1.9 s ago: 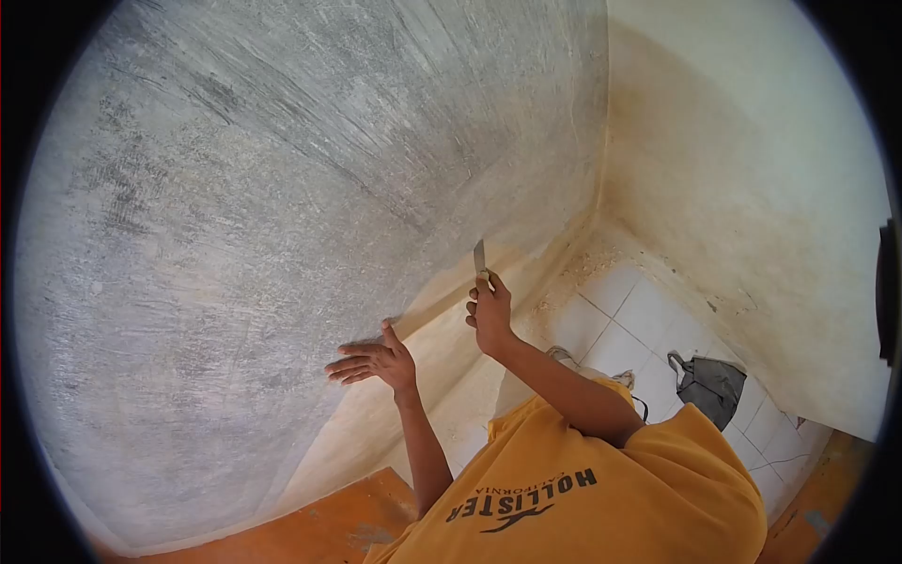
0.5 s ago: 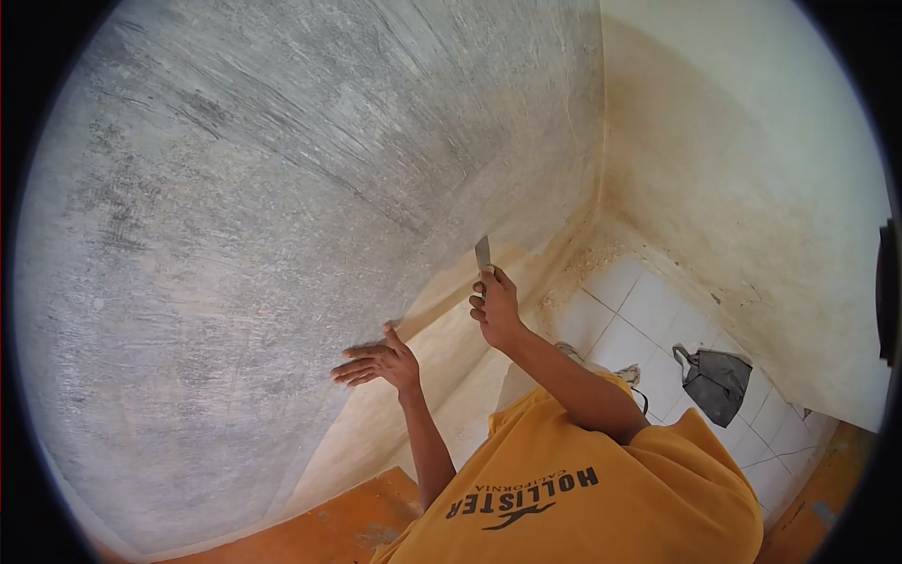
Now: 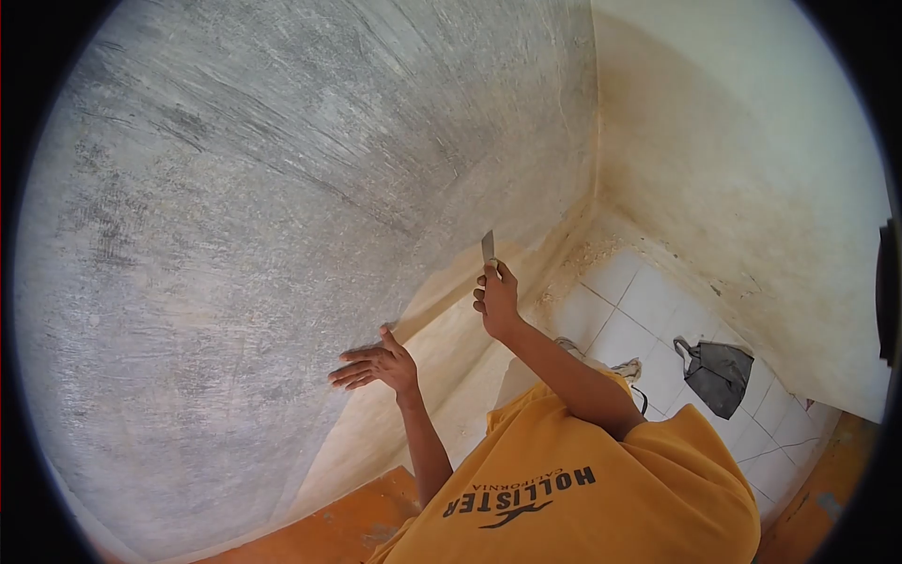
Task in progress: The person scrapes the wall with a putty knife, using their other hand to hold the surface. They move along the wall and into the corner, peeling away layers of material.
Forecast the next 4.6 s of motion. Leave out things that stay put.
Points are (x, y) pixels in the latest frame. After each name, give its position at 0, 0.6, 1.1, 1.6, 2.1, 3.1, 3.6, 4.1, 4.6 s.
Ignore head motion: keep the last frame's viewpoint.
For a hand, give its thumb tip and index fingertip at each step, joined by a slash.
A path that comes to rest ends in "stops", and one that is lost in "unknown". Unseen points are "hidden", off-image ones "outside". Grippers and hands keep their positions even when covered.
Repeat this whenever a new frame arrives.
metal putty knife with green handle: (489, 261) (490, 262) (479, 269) (496, 256) (483, 256) (486, 253) (497, 256) (465, 268) (464, 283)
left hand: (385, 329)/(337, 361) (385, 330)/(339, 362) (384, 329)/(338, 362) (383, 332)/(341, 364) (385, 328)/(339, 363) (382, 329)/(337, 363) (402, 341)/(347, 355) (414, 340)/(363, 341) (382, 368)/(336, 369)
right hand: (482, 265)/(481, 267) (486, 262)/(483, 264) (477, 270)/(474, 271) (492, 254)/(492, 257) (479, 260)/(479, 262) (481, 256)/(478, 259) (494, 257)/(493, 261) (464, 280)/(463, 281) (460, 287)/(457, 288)

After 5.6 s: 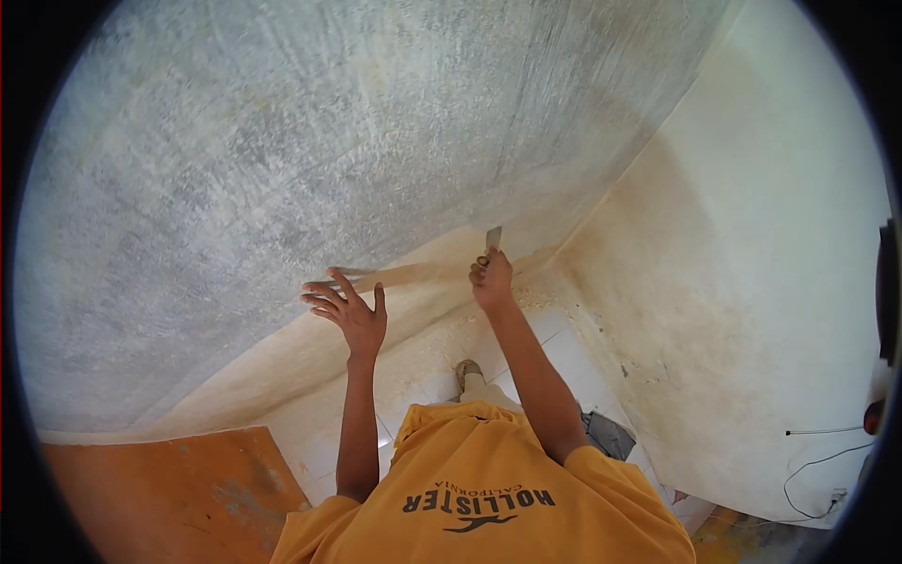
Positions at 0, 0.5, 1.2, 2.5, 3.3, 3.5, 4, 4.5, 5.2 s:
metal putty knife with green handle: (492, 250) (456, 259) (437, 267) (452, 258) (471, 253) (463, 258) (466, 257) (453, 255) (459, 252)
left hand: (378, 285)/(328, 269) (369, 301)/(333, 274) (354, 301)/(307, 281) (367, 310)/(313, 284) (383, 315)/(329, 285) (384, 311)/(331, 284) (387, 306)/(333, 282) (371, 304)/(318, 282) (364, 305)/(312, 278)
right hand: (489, 246)/(486, 248) (457, 257)/(453, 263) (437, 269)/(433, 257) (458, 256)/(455, 262) (473, 252)/(468, 257) (468, 259)/(464, 266) (462, 254)/(459, 262) (458, 253)/(455, 264) (465, 249)/(462, 258)

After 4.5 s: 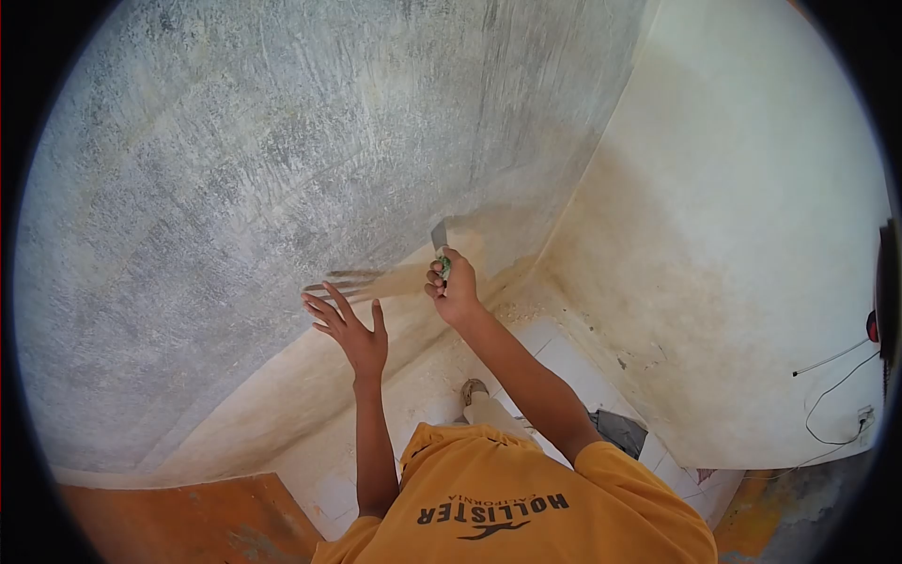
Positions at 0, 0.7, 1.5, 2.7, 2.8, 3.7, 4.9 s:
metal putty knife with green handle: (443, 251) (448, 250) (448, 253) (455, 250) (461, 249) (485, 227) (482, 230)
right hand: (447, 248)/(446, 258) (453, 247)/(451, 254) (451, 249)/(450, 254) (458, 247)/(458, 253) (464, 246)/(463, 252) (493, 234)/(480, 222) (491, 231)/(477, 225)

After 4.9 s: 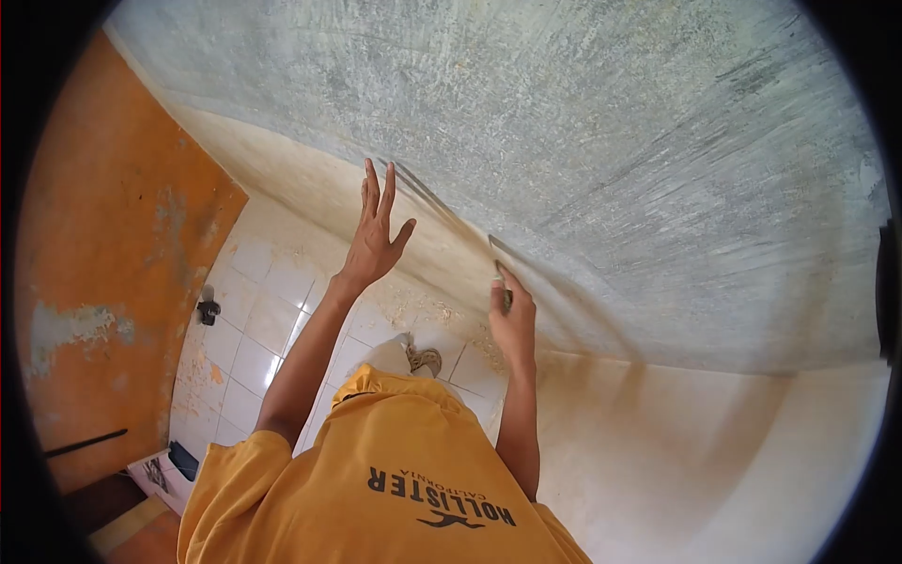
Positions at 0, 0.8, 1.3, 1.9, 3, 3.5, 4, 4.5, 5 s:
metal putty knife with green handle: (500, 272) (493, 271) (493, 270) (506, 280) (495, 270) (503, 275) (517, 279) (550, 323) (537, 294)
left hand: (412, 220)/(391, 162) (415, 218)/(393, 162) (389, 220)/(376, 167) (428, 221)/(395, 166) (414, 209)/(394, 155) (420, 213)/(394, 158) (420, 219)/(394, 163) (421, 238)/(403, 184) (413, 254)/(391, 203)
right hand: (503, 284)/(506, 264) (488, 280)/(496, 261) (487, 279)/(497, 262) (500, 281)/(506, 266) (491, 278)/(498, 262) (496, 280)/(503, 263) (508, 285)/(515, 270) (541, 319)/(546, 306) (531, 299)/(534, 282)

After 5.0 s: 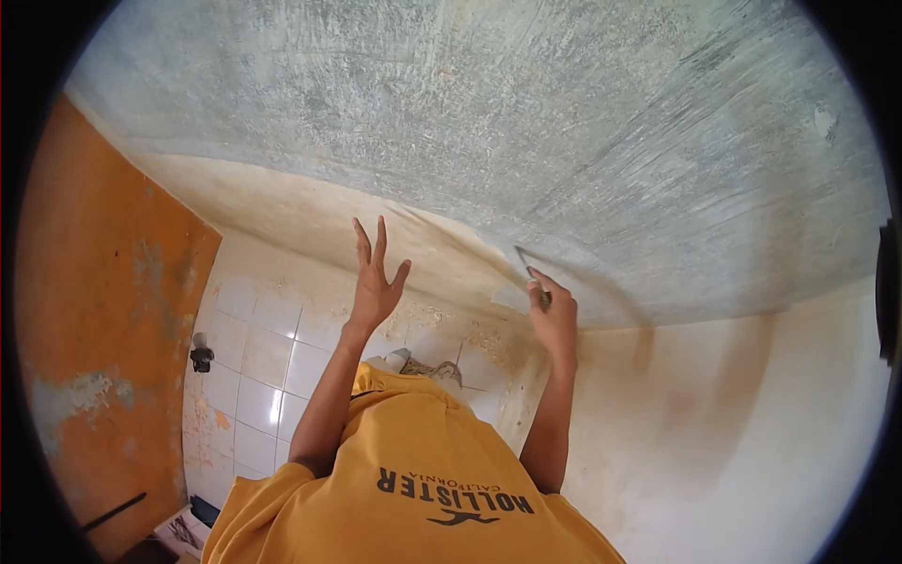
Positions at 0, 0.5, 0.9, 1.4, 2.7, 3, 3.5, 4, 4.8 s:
metal putty knife with green handle: (534, 279) (505, 274) (516, 277) (503, 273) (488, 288) (452, 309) (448, 318) (520, 333) (534, 291)
left hand: (409, 262)/(381, 215) (431, 288)/(400, 252) (414, 300)/(395, 276) (411, 267)/(385, 234) (416, 251)/(385, 209) (432, 308)/(430, 293) (451, 309)/(459, 299) (526, 330)/(520, 309) (537, 293)/(519, 273)
right hand: (530, 284)/(529, 268) (507, 285)/(504, 266) (518, 287)/(515, 269) (505, 281)/(503, 266) (487, 295)/(493, 277) (449, 325)/(476, 292) (479, 368)/(502, 327) (553, 392)/(559, 360) (561, 339)/(558, 317)

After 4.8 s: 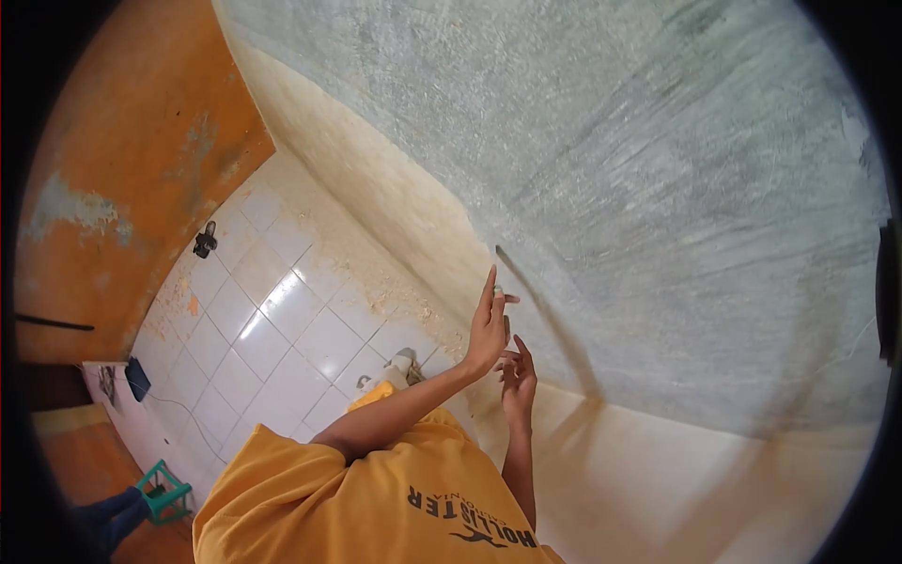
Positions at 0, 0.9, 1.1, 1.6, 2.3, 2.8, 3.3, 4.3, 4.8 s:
metal putty knife with green handle: (498, 292) (478, 260) (493, 273) (498, 277) (505, 285) (484, 271) (492, 276) (480, 266) (494, 278)
left hand: (499, 294)/(492, 269) (484, 265)/(473, 247) (501, 276)/(488, 257) (507, 282)/(494, 262) (515, 292)/(506, 274) (488, 272)/(481, 256) (497, 283)/(489, 266) (487, 276)/(481, 259) (497, 288)/(492, 267)
right hand: (507, 358)/(516, 337) (515, 338)/(512, 314) (517, 342)/(512, 320) (527, 343)/(522, 322) (539, 349)/(538, 329) (536, 355)/(533, 336) (523, 354)/(521, 334) (505, 344)/(502, 326) (502, 338)/(504, 320)

